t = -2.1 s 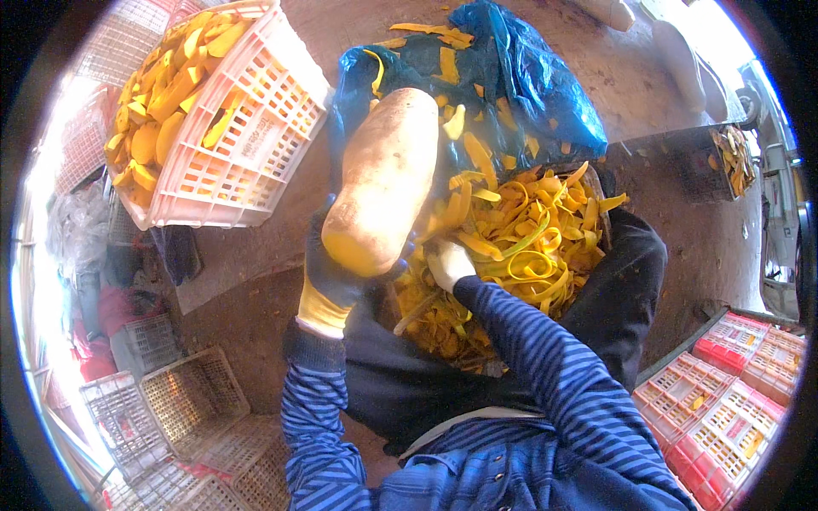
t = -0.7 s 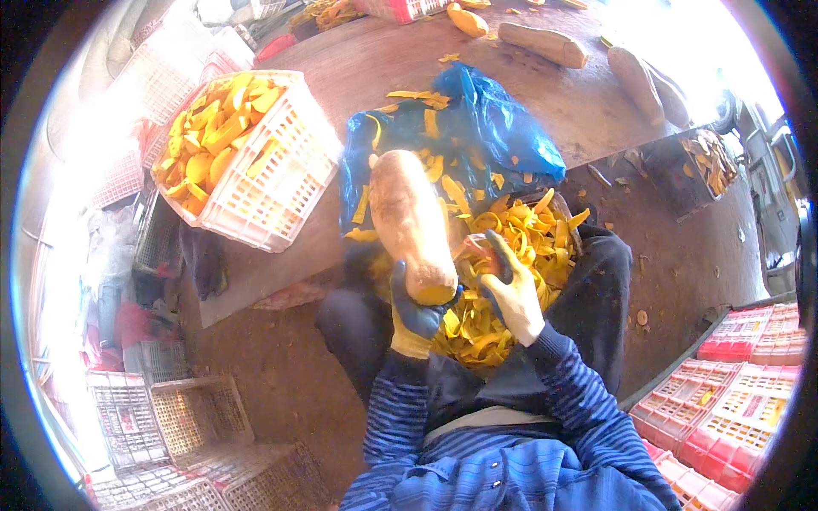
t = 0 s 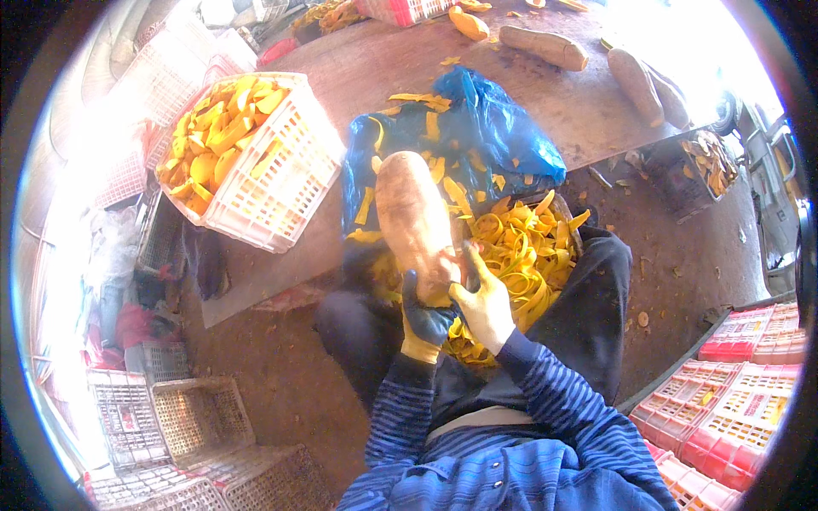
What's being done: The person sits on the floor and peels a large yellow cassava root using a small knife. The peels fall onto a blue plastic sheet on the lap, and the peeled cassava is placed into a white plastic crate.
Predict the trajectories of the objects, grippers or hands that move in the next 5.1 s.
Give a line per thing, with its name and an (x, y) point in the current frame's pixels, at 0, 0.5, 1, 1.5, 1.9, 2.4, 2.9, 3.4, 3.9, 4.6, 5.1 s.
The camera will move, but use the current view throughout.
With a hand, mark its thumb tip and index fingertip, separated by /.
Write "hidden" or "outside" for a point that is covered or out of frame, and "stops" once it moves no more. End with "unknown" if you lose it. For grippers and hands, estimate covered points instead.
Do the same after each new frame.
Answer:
small red peeler knife: (452, 262) (409, 158) (409, 156) (423, 180) (426, 234) (480, 300) (417, 150) (420, 160) (429, 221) (468, 264) (411, 141)
right hand: (454, 281)/(468, 242) (416, 161)/(410, 153) (416, 163)/(415, 149) (422, 194)/(421, 174) (426, 251)/(421, 230) (487, 322)/(478, 291) (415, 161)/(413, 150) (416, 180)/(417, 168) (425, 244)/(422, 214) (475, 290)/(469, 267) (417, 151)/(415, 141)

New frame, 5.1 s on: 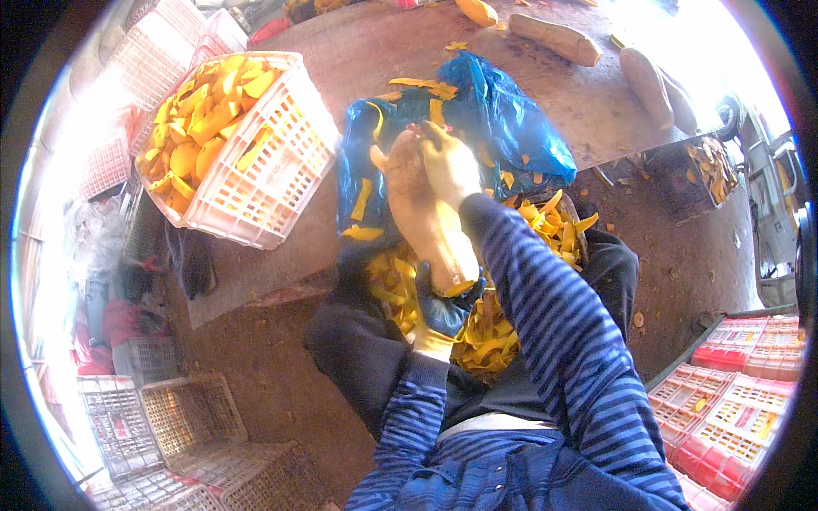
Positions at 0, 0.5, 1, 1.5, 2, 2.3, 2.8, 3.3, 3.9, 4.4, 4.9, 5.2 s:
large tan root vegetable with yellow flesh: (428, 212) (425, 211) (417, 203) (432, 200) (433, 205) (436, 207) (426, 197) (434, 197) (447, 197) stops
small red peeler knife: (417, 132) (426, 153) (445, 240) (483, 208) (424, 121) (441, 126) (446, 230) (496, 253) (471, 154) (454, 120) (462, 159) (463, 223)
left hand: (416, 266)/(449, 250) (414, 260)/(445, 244) (407, 259)/(438, 234) (419, 251)/(444, 238) (424, 257)/(447, 243) (426, 256)/(444, 245) (421, 252)/(438, 232) (420, 246)/(450, 233) (426, 251)/(457, 234) stops
right hand: (424, 143)/(420, 132) (420, 166)/(421, 155) (455, 271)/(444, 247) (490, 234)/(482, 204) (428, 120)/(422, 120) (441, 138)/(437, 126) (441, 243)/(436, 216) (497, 286)/(490, 257) (479, 163)/(469, 151) (461, 120)/(454, 118) (460, 183)/(457, 163) (468, 241)/(462, 212)

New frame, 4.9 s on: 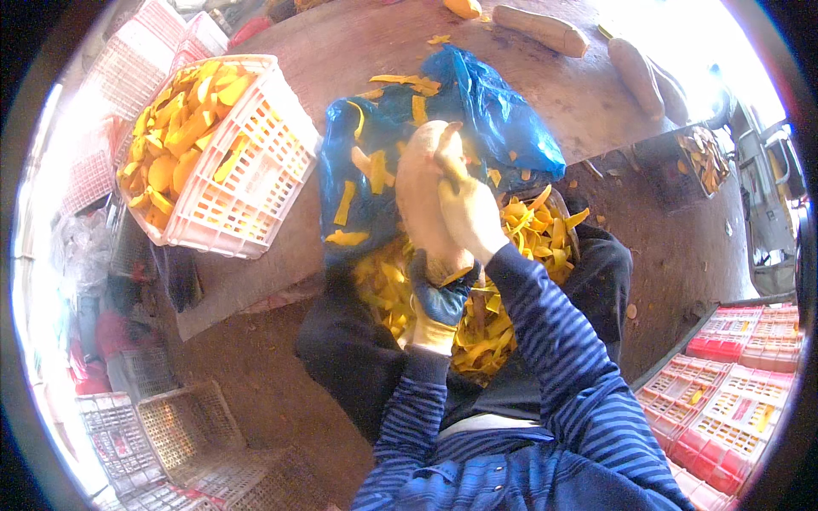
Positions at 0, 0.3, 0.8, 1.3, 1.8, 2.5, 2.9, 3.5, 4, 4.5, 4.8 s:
large tan root vegetable with yellow flesh: (429, 201) (430, 199) (433, 198) (431, 199) (428, 195) (412, 197) (407, 203) (409, 206) (405, 203) stops
small red peeler knife: (446, 158) (449, 225) (475, 280) (446, 132) (451, 197) (470, 213) (413, 131) (402, 133) (399, 171) (428, 272) (450, 279)
left hand: (415, 254)/(440, 236) (416, 256)/(445, 234) (411, 255)/(442, 235) (411, 253)/(441, 236) (408, 250)/(439, 231) (386, 258)/(425, 235) (391, 263)/(431, 241) (394, 264)/(431, 241) (394, 269)/(419, 244) (410, 266)/(428, 253) (386, 263)/(424, 237)
right hand: (445, 184)/(441, 162) (455, 244)/(448, 214) (488, 311)/(478, 282) (456, 142)/(443, 129) (459, 221)/(448, 194) (481, 242)/(473, 211) (415, 147)/(409, 130) (403, 156)/(402, 141) (400, 196)/(395, 169) (437, 296)/(426, 264) (463, 304)/(450, 274)

